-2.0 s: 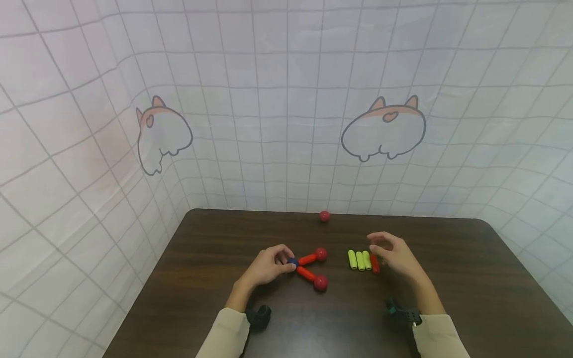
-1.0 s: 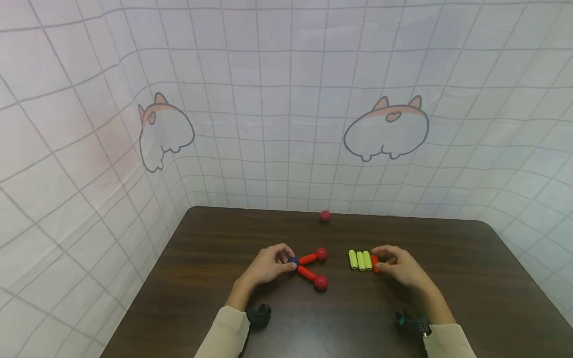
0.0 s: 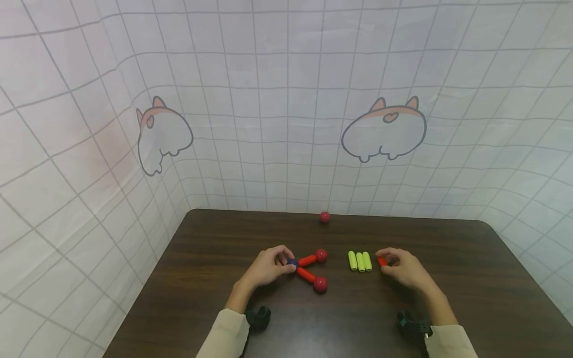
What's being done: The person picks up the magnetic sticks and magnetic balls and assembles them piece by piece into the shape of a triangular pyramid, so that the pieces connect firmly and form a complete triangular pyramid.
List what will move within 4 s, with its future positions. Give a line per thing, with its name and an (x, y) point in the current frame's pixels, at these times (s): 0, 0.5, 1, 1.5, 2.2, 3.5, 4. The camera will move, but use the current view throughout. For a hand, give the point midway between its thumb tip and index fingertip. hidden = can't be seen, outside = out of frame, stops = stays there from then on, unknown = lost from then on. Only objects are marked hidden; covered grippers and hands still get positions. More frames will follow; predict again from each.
red magnetic stick: (382, 262) (382, 261) (380, 253) (368, 252) (341, 262) (322, 265) (321, 266)
right hand: (374, 259) (376, 258) (375, 248) (363, 248) (338, 258) (319, 258) (320, 259)

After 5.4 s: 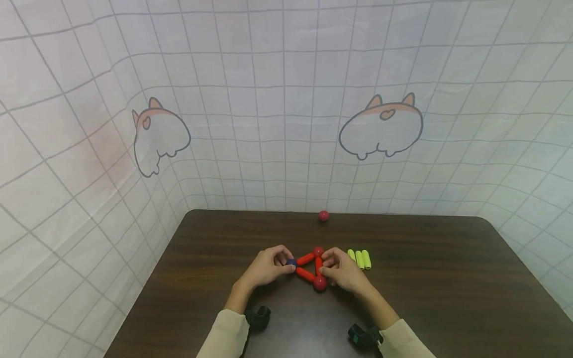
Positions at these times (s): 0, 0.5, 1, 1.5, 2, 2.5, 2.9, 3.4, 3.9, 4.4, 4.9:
yellow magnetic stick: (366, 259) (366, 259) (366, 259) (366, 259) (366, 259) (369, 259) (373, 258) (374, 256) (369, 244) (349, 246) (332, 255)
right hand: (319, 261) (320, 263) (323, 265) (344, 247) (362, 246) (363, 251) (365, 250) (369, 250) (362, 239) (345, 240) (329, 251)

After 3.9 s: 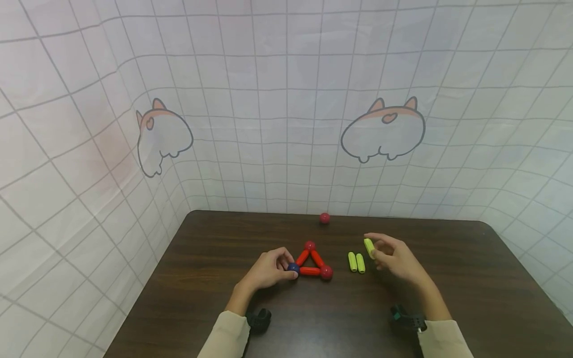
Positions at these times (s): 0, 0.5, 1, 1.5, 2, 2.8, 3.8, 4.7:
red magnetic stick: (318, 259) (318, 259) (318, 259) (318, 259) (317, 259) (319, 262) (320, 275) (320, 275)
yellow magnetic stick: (370, 248) (350, 249) (333, 258) (327, 262) (328, 262) (325, 267) (312, 281) (310, 280)
right hand: (363, 242) (346, 243) (330, 254) (324, 257) (324, 258) (324, 261) (355, 252) (365, 254)

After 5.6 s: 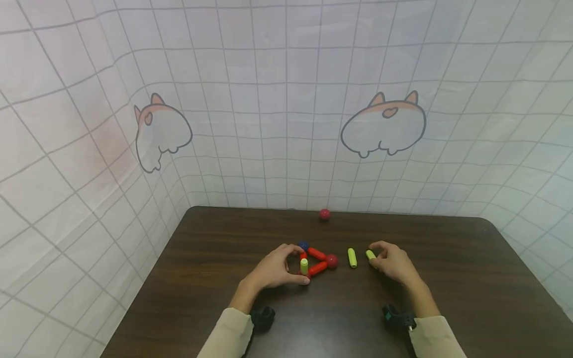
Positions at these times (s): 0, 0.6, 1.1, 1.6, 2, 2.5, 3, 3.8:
red magnetic stick: (318, 268) (313, 266) (311, 268) (311, 269) (311, 268) (310, 269) (304, 269) (302, 272)
yellow magnetic stick: (304, 266) (297, 258) (295, 257) (294, 256) (294, 255) (294, 252) stops
yellow magnetic stick: (372, 258) (358, 248) (338, 252) (329, 259) (328, 260) (326, 262) (319, 268) (313, 274)
left hand: (305, 262) (299, 261) (296, 262) (296, 262) (296, 260) (295, 259) (293, 254) (295, 254)
right hand: (366, 251) (354, 241) (335, 247) (325, 254) (325, 256) (324, 258) (322, 258) (346, 251)

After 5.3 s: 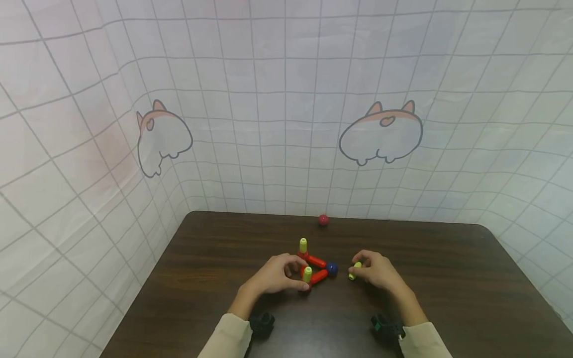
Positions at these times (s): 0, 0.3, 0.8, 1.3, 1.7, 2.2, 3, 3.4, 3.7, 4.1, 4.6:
red magnetic stick: (304, 266) (303, 259) (304, 257) (303, 256) (303, 256) (303, 256) (304, 256) (305, 256) stops
yellow magnetic stick: (307, 274) (303, 270) (300, 267) (300, 265) (300, 265) (300, 265) (299, 263) (298, 261) stops
yellow magnetic stick: (355, 271) (355, 267) (347, 263) (343, 256) (336, 259) (333, 259) (328, 258) (324, 260) stops
left hand: (306, 272) (303, 273) (300, 271) (299, 270) (299, 270) (299, 270) (299, 268) (299, 264) stops
right hand: (348, 263) (349, 260) (346, 258) (341, 252) (335, 253) (330, 254) (324, 256) (321, 257) (320, 260) (319, 262) (319, 265)

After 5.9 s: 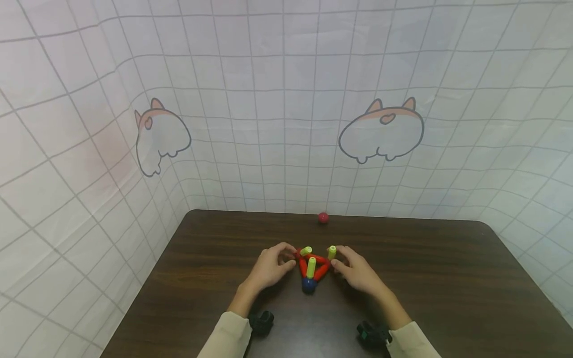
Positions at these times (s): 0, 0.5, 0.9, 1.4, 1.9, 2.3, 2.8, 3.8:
yellow magnetic stick: (331, 253) (324, 260) stops
yellow magnetic stick: (311, 267) (298, 260) stops
right hand: (328, 252) (323, 258) (321, 261) (319, 264) (319, 265) (319, 265) (320, 264) (330, 224)

